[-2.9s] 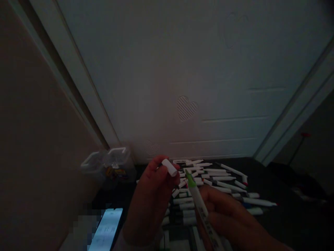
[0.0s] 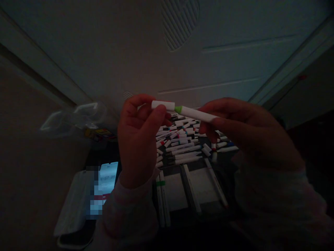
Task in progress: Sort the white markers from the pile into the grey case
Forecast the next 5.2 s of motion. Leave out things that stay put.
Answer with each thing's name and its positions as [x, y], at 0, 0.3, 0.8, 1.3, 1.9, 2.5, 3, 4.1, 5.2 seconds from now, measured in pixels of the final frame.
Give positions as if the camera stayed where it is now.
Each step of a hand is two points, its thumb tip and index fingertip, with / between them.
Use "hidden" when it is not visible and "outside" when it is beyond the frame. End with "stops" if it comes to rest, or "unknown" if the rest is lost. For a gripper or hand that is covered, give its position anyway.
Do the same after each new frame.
white marker with lime-green tip: [199, 115] [200, 114] [202, 118] [200, 122] [197, 124] [198, 129] [196, 127] [202, 133] [214, 136]
white marker cap: [163, 106] [165, 106] [165, 108] [168, 111] [165, 109] [162, 106] [162, 106] [203, 124] [220, 128]
left hand: [162, 107]/[156, 100] [164, 107]/[159, 100] [162, 107]/[159, 102] [165, 114]/[158, 104] [161, 114]/[154, 102] [166, 114]/[155, 94] [183, 119]/[176, 105] [207, 141]/[202, 125] [204, 142]/[218, 114]
right hand: [210, 120]/[200, 112] [215, 116]/[202, 111] [216, 116]/[201, 118] [210, 118]/[196, 123] [207, 120]/[187, 124] [203, 123]/[186, 126] [201, 120]/[181, 117] [214, 110]/[179, 119] [219, 108]/[181, 122]

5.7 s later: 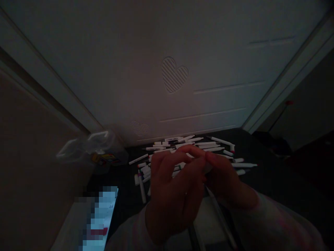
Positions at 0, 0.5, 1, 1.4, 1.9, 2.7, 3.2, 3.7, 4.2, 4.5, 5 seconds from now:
white marker with lime-green tip: hidden hidden hidden hidden [216, 162] [202, 172] [201, 180] [192, 160] [188, 160] [187, 161] [193, 162]
white marker cap: [208, 167] hidden hidden hidden [229, 149] [234, 171] [233, 176] [213, 153] [208, 152] [209, 153] [214, 158]
left hand: [191, 173]/[204, 162] [197, 181]/[207, 180] [198, 181]/[210, 182] [196, 177]/[206, 173] [202, 172]/[195, 151] [205, 179]/[191, 173] [209, 186]/[188, 189] [194, 166]/[187, 165] [191, 166]/[180, 168] [191, 166]/[181, 171] [195, 169]/[186, 168]
right hand: [203, 151]/[177, 158] [207, 163]/[180, 168] [207, 163]/[190, 172] [204, 158]/[193, 170] [233, 130]/[215, 153] [231, 125]/[219, 132] [229, 126]/[213, 143] [217, 131]/[212, 142] [206, 151]/[207, 153] [208, 153]/[207, 154] [225, 140]/[212, 149]

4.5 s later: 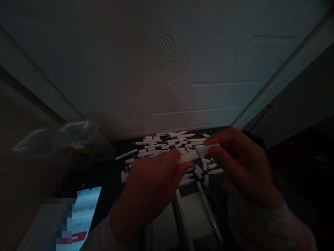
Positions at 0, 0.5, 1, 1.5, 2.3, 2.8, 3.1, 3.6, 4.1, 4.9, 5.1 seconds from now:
white marker with lime-green tip: [183, 158] [189, 159] [200, 170] [190, 169] [187, 167] [187, 165] [183, 163] [170, 156] [172, 167] [191, 165] [198, 157]
white marker cap: [207, 150] [212, 155] [222, 168] [212, 171] [204, 167] [210, 163] [206, 159] [188, 149] [176, 150] [196, 140] [207, 133]
left hand: [187, 164]/[174, 169] [190, 167]/[180, 165] [205, 176]/[190, 177] [181, 166]/[178, 166] [176, 162]/[175, 165] [186, 162]/[181, 164] [184, 158]/[179, 164] [176, 151]/[170, 168] [196, 161]/[192, 169] [206, 182]/[211, 187] [201, 162]/[203, 169]
right hand: [208, 151]/[206, 151] [229, 136]/[212, 146] [226, 126]/[201, 142] [208, 132]/[188, 152] [197, 126]/[184, 144] [206, 127]/[198, 138] [200, 132]/[194, 141] [198, 139]/[193, 147] [183, 153]/[176, 148] [197, 145]/[188, 136] [204, 135]/[201, 137]

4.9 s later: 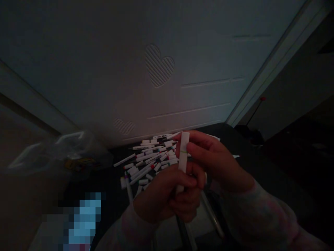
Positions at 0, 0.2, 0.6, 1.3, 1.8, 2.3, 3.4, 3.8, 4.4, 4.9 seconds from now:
white marker with lime-green tip: [182, 166] [189, 157] [194, 166] [187, 161] [157, 145] [157, 142] [208, 188] [205, 198] [205, 205] hidden
white marker cap: [185, 142] [196, 134] [195, 133] [180, 133] [138, 126] [140, 129] [196, 169] [197, 178] [195, 186] hidden
left hand: [197, 181]/[202, 185] [192, 162]/[195, 169] [195, 164]/[202, 162] [190, 163]/[193, 156] [160, 145]/[158, 142] [160, 144]/[160, 142] [196, 169]/[195, 164] [196, 179]/[199, 176] [191, 185]/[193, 180] [180, 204]/[180, 194]
right hand: [186, 146]/[177, 139] [192, 137]/[190, 138] [190, 136]/[191, 138] [188, 136]/[184, 137] [176, 149]/[173, 143] [171, 159]/[171, 153] [217, 209]/[215, 202] [212, 219]/[208, 208] [213, 229]/[210, 221] [217, 229]/[217, 225]

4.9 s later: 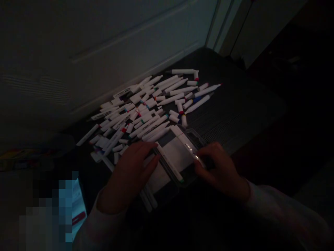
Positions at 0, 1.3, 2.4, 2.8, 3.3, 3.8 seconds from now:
white marker with lime-green tip: hidden [186, 145] [188, 148] [188, 148] [188, 149] [189, 151]
left hand: [157, 156]/[157, 146] [180, 153]/[185, 146] [183, 149]/[185, 145] [182, 153]/[186, 148] [181, 151]/[186, 141] [183, 153]/[188, 143]
right hand: [197, 161]/[196, 158] [196, 159]/[193, 154] [197, 160]/[193, 153] [198, 163]/[191, 154] [199, 168]/[191, 151] [202, 161]/[193, 150]

